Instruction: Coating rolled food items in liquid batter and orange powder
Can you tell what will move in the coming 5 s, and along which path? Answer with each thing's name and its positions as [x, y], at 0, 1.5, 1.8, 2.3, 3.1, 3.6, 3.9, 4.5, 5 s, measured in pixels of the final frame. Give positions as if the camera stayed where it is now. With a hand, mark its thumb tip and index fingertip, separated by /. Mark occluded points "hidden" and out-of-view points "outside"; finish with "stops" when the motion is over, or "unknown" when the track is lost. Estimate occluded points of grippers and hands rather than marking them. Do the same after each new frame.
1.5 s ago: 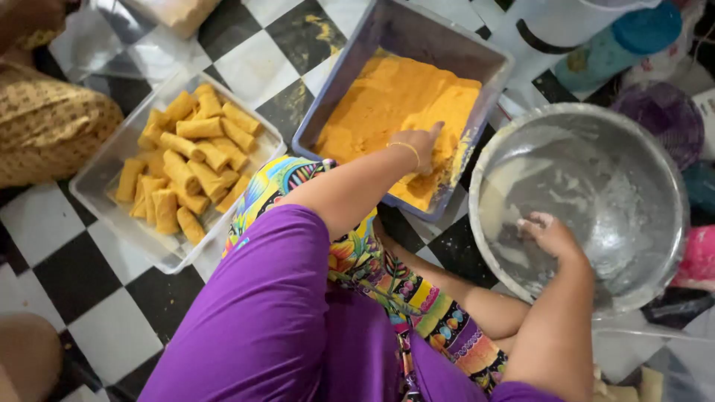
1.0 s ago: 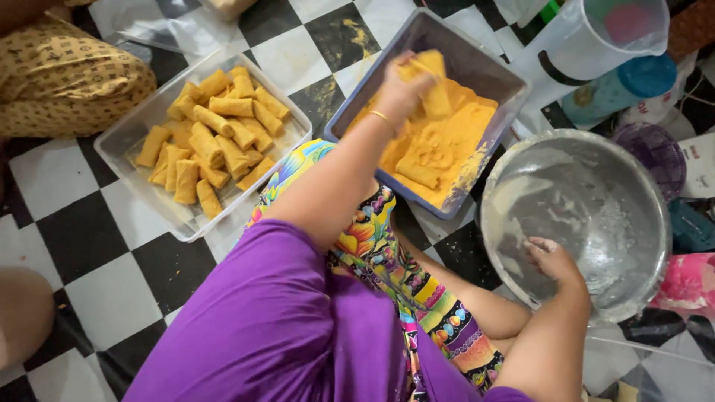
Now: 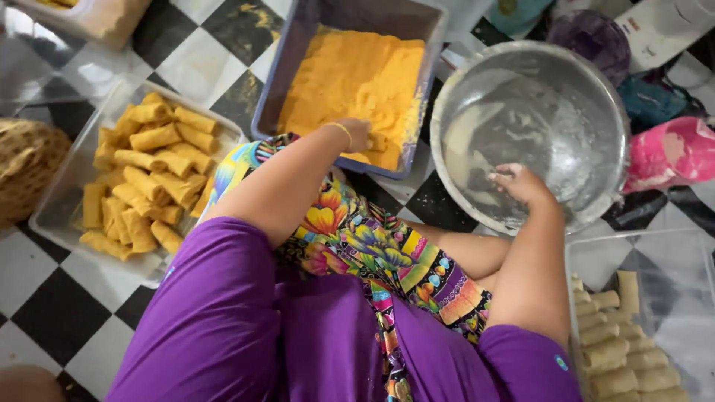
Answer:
pink plastic flour mug: [670, 154] [670, 154] [670, 154] [670, 154] outside outside outside outside outside
left hand: [371, 149]/[362, 134] [364, 118]/[366, 94] [351, 115]/[348, 101] [359, 122]/[355, 112] [381, 116]/[376, 97] [384, 116]/[377, 105] [386, 114]/[379, 100] [389, 108]/[384, 95] outside
right hand: [493, 178]/[498, 170] [701, 290]/[704, 297] [665, 385]/outside [645, 383]/outside [676, 188]/[657, 191] [678, 186]/[708, 210] [639, 169]/[667, 198] [695, 184]/[703, 215] outside/[709, 223]

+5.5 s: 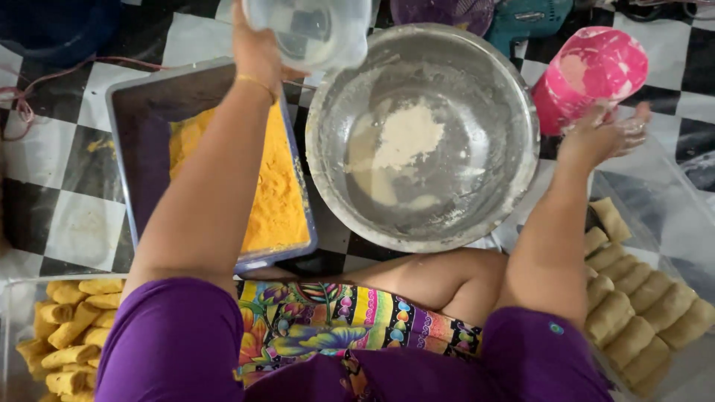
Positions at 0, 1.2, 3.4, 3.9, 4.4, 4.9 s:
clear plastic pitcher with black stripe: [307, 28] [331, 63] [302, 29] stops
left hand: [269, 38]/outside [307, 107]/[315, 41] outside outside outside outside
right hand: [603, 105]/[642, 102] [438, 151]/[453, 122] [417, 164]/[427, 146] [421, 166]/[432, 142] [473, 180]/[484, 143] [476, 160]/[508, 155]

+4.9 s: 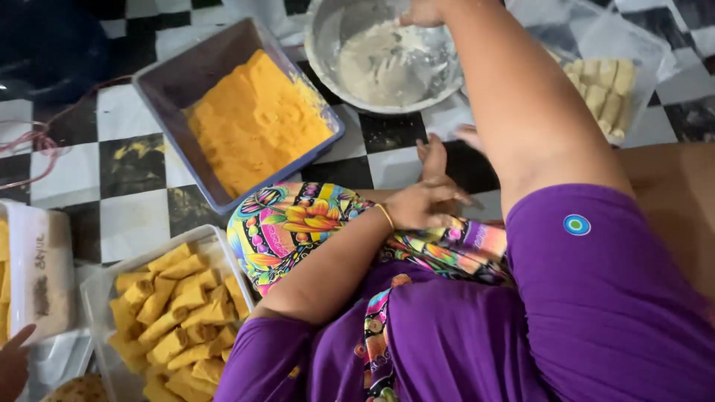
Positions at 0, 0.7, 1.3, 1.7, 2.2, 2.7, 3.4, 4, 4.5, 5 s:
left hand: [452, 223]/[463, 201] [333, 111]/[319, 102] [292, 79]/[275, 68] [319, 83]/[285, 58] stops
right hand: [397, 25]/[420, 18] [402, 71]/[410, 45] [360, 90]/[351, 62] [331, 70]/[322, 52] [355, 98]/[354, 69] [353, 102]/[333, 85] [333, 52]/[345, 31] [372, 65]/[376, 55] [345, 42]/[367, 20] [359, 47]/[383, 28]

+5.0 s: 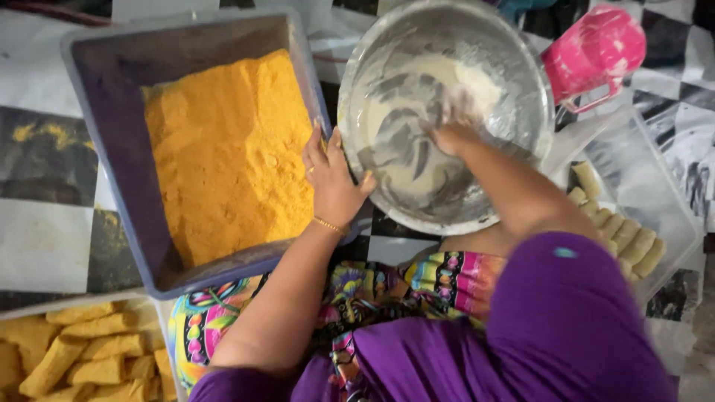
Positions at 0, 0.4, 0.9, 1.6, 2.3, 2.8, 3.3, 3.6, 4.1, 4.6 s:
left hand: [370, 178]/[339, 131] [372, 179]/[343, 131] [373, 180]/[343, 132] [369, 175]/[340, 129] [363, 162]/[330, 117] outside outside outside [355, 73]/outside [361, 91]/[376, 18]
right hand: [416, 127]/[443, 109] [403, 126]/[434, 103] [420, 160]/[421, 117] [383, 173]/[413, 160] [400, 136]/[411, 137] [428, 124]/[418, 107] [407, 140]/[402, 129] [410, 137]/[403, 131] [412, 138]/[402, 132] [407, 116]/[386, 94]

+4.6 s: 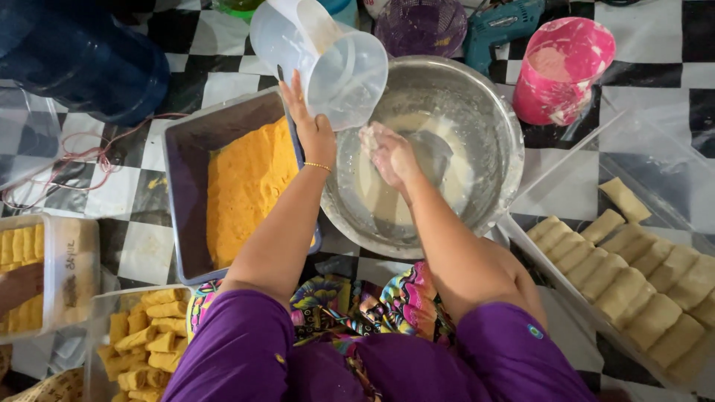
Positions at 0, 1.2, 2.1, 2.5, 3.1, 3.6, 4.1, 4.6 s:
clear plastic pitcher with black stripe: [320, 60] [314, 65] [318, 66] [293, 57] [287, 48] stops
left hand: [318, 124]/[298, 76] [318, 129]/[288, 83] [313, 122]/[287, 74] [272, 69]/[250, 39] [236, 176]/[226, 168] [321, 222]/[322, 200] [302, 216]/[308, 208] [295, 197]/[298, 193]
right hand: [378, 136]/[369, 124] [377, 134]/[366, 124] [379, 140]/[375, 133] [383, 225]/[382, 229] [403, 192]/[422, 176] [402, 127]/[433, 113] [396, 133]/[417, 114] [382, 141]/[406, 124]

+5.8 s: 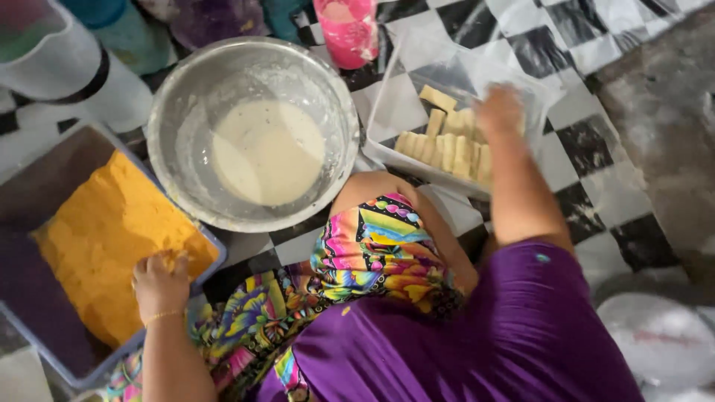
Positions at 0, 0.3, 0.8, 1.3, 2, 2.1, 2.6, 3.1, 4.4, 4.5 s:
bunch of pale uncoated rolls: hidden hidden [480, 130] [508, 143] [509, 96] [459, 82] [305, 182] [280, 159] stops
left hand: [189, 259]/[167, 261] [167, 268]/[158, 267] [167, 270]/[164, 273] [186, 263]/[166, 264] [157, 276]/[123, 264] [156, 274]/[130, 259] [156, 270]/[134, 258] [160, 256]/[141, 244] [147, 272]/[124, 261] [146, 276]/[124, 265]
right hand: [466, 103]/[491, 92] [470, 135]/[496, 131] [472, 127]/[491, 121] [470, 131]/[485, 117] [511, 98]/[507, 91] [456, 74]/[478, 82] [285, 190]/[275, 162] [398, 64]/[399, 64] [431, 134]/[453, 123] [433, 133]/[460, 119]

